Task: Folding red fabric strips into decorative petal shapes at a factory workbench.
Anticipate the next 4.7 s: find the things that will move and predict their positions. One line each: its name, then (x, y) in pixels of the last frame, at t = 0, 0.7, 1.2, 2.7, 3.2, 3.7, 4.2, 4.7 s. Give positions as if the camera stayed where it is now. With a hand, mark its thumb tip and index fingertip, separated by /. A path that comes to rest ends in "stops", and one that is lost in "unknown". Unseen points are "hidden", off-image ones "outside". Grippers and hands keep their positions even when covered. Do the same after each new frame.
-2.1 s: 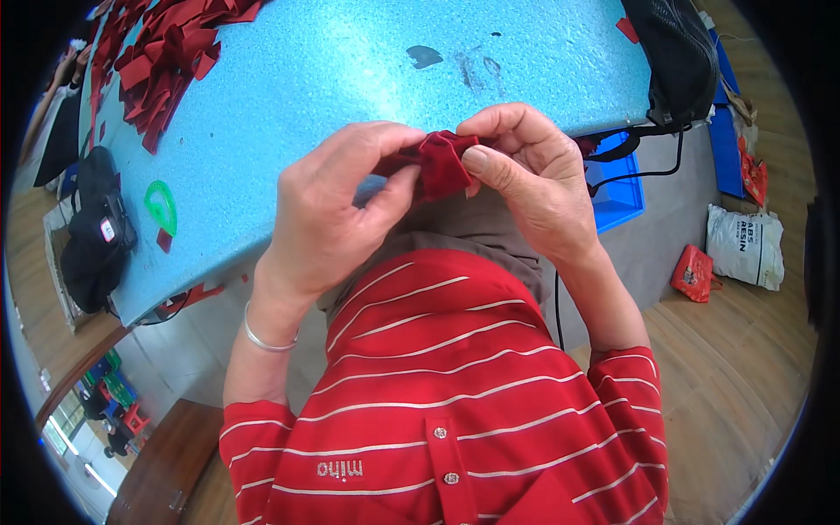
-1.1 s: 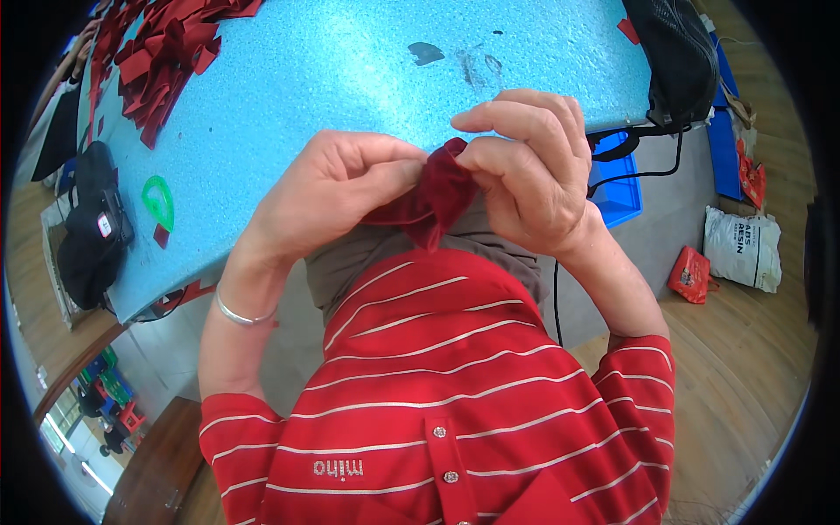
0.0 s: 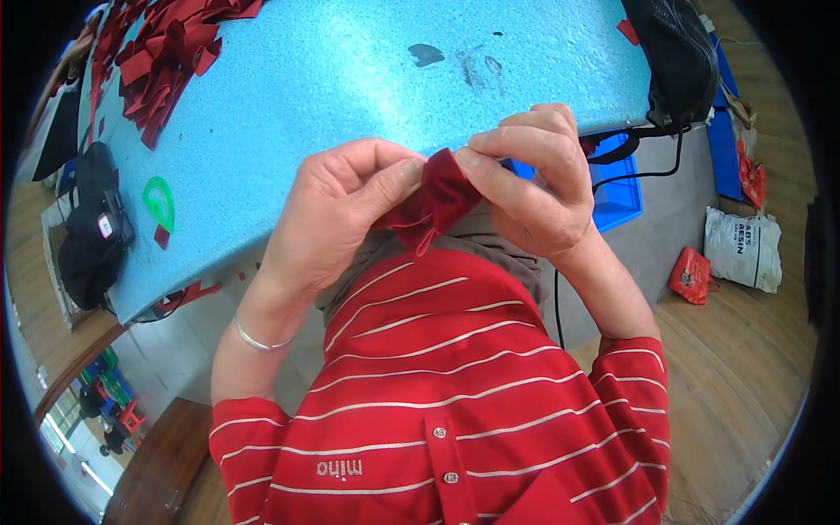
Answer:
dark red fabric ribbon strip: (437, 199) (451, 212) (417, 163) (432, 165) (441, 174) (451, 184) (442, 175) (458, 168)
left hand: (414, 172)/(429, 167) (411, 204)/(424, 185) (418, 194)/(423, 138) (431, 191)/(444, 152) (429, 195)/(448, 160) (432, 201)/(459, 169) (448, 194)/(459, 154) (436, 183)/(444, 165)
right hand: (476, 166)/(466, 160) (469, 171)/(472, 168) (482, 152)/(487, 131) (501, 151)/(477, 126) (490, 166)/(453, 170) (485, 160)/(482, 185) (484, 168)/(475, 186) (497, 158)/(492, 184)

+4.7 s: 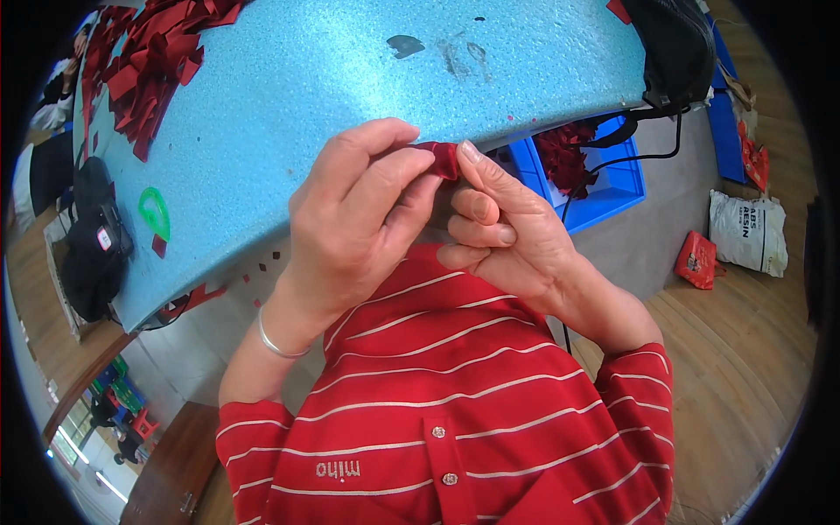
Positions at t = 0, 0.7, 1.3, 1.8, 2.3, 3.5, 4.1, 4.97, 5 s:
dark red fabric ribbon strip: (440, 160) (447, 175) (455, 159) (438, 170) (431, 187) (423, 194) (435, 171) (433, 180) (432, 181)
left hand: (419, 178)/(423, 158) (422, 178)/(423, 170) (338, 156)/(340, 132) (394, 191)/(391, 151) (399, 218)/(387, 192) (381, 169)/(397, 170) (410, 223)/(392, 208) (364, 202)/(341, 148) (381, 214)/(348, 148)
right hand: (481, 147)/(477, 175) (472, 165)/(456, 182) (516, 147)/(505, 155) (497, 159)/(456, 172) (455, 222)/(462, 200) (458, 225)/(452, 207) (458, 201)/(451, 185) (485, 161)/(448, 154) (482, 162)/(446, 155)

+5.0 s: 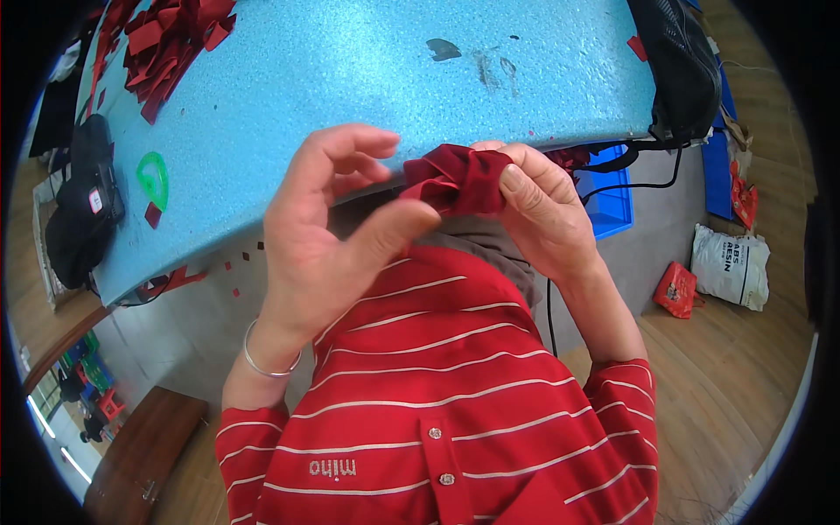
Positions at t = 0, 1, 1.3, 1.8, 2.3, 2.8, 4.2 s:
dark red fabric ribbon strip: (458, 181) (449, 203) (451, 211) (469, 179) (466, 182) (448, 226) (448, 164)
left hand: (414, 204)/(388, 136) (390, 201)/(393, 189) (384, 208)/(396, 213) (392, 205)/(371, 156) (411, 202)/(412, 165) (451, 186)/(449, 175) (433, 180)/(423, 142)
right hand: (509, 169)/(474, 158) (491, 224)/(490, 220) (495, 217)/(485, 217) (494, 193)/(495, 173) (492, 193)/(498, 180) (474, 222)/(468, 212) (493, 177)/(486, 179)

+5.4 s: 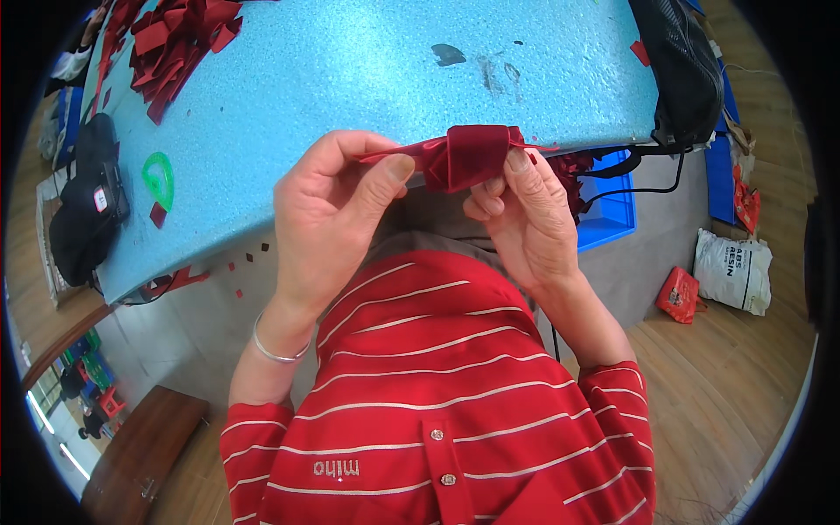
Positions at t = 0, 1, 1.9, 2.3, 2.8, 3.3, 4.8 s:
dark red fabric ribbon strip: (469, 156) (463, 164) (462, 175) (459, 184) (472, 174) (469, 190) (434, 164)
left hand: (401, 162)/(400, 150) (422, 183)/(421, 148) (432, 201)/(427, 172) (423, 205)/(429, 183) (425, 195)/(432, 189) (433, 242)/(421, 236) (414, 192)/(437, 191)
right hand: (524, 153)/(500, 164) (502, 156)/(484, 168) (504, 164)/(473, 163) (501, 168)/(470, 167) (489, 178)/(470, 169) (476, 191)/(472, 170) (485, 165)/(451, 170)

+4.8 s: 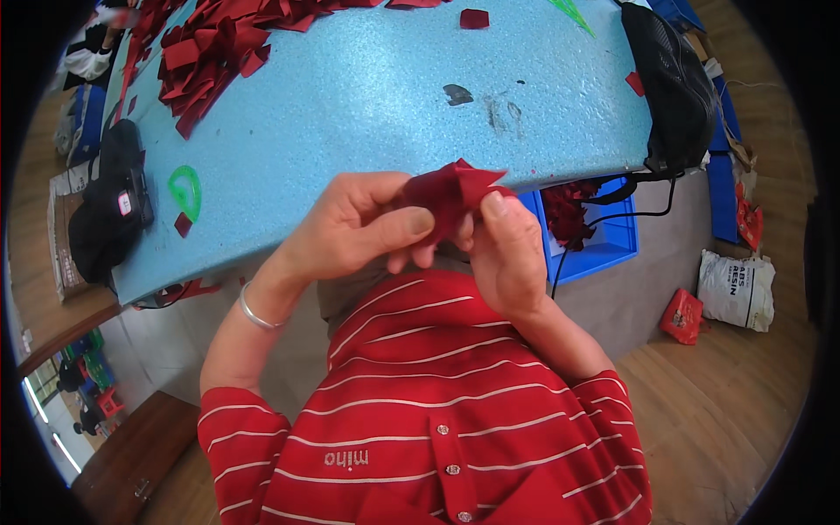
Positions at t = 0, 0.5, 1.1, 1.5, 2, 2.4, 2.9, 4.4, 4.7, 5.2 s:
dark red fabric ribbon strip: (446, 197) (445, 219) (447, 229) (449, 249) (437, 270) (435, 252) (434, 240) (436, 219) (445, 207) (423, 224)
left hand: (429, 220)/(448, 220) (411, 242)/(408, 234) (396, 241)/(409, 237) (392, 278)/(405, 272) (349, 281)/(376, 294) (352, 267)/(395, 284) (380, 287)/(388, 266) (355, 229)/(380, 163) (377, 202)/(389, 175) (368, 226)/(381, 213)
right hand: (489, 198)/(460, 202) (485, 197)/(495, 222) (495, 199)/(475, 214) (490, 227)/(488, 239) (496, 268)/(492, 262) (489, 242)/(480, 240) (490, 237)/(490, 238) (496, 231)/(514, 219) (487, 214)/(497, 219) (449, 223)/(449, 233)

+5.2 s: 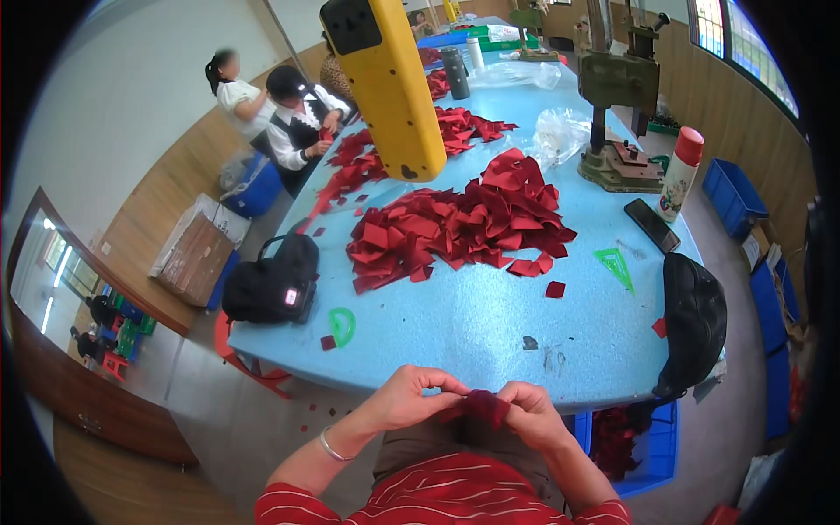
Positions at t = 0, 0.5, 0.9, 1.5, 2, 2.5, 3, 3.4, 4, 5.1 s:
dark red fabric ribbon strip: (482, 406) (444, 362) (431, 338) (487, 306) (516, 319) (465, 299) (447, 313) (455, 333) (443, 327) (439, 321)
left hand: (455, 396)/(464, 393) (376, 323)/(381, 322) (333, 300)/(338, 295) (386, 329)/(381, 309) (478, 311)/(478, 304) (448, 280)/(461, 273) (436, 299)/(439, 290) (450, 346)/(463, 302) (435, 318)/(455, 313) (430, 323)/(446, 313)
right hand: (496, 410)/(493, 414) (507, 397)/(492, 375) (539, 391)/(525, 372) (595, 354)/(594, 334) (613, 340)/(612, 321) (476, 341)/(477, 312) (468, 337)/(471, 334) (464, 328)/(462, 317) (453, 334)/(457, 325) (447, 324)/(456, 318)

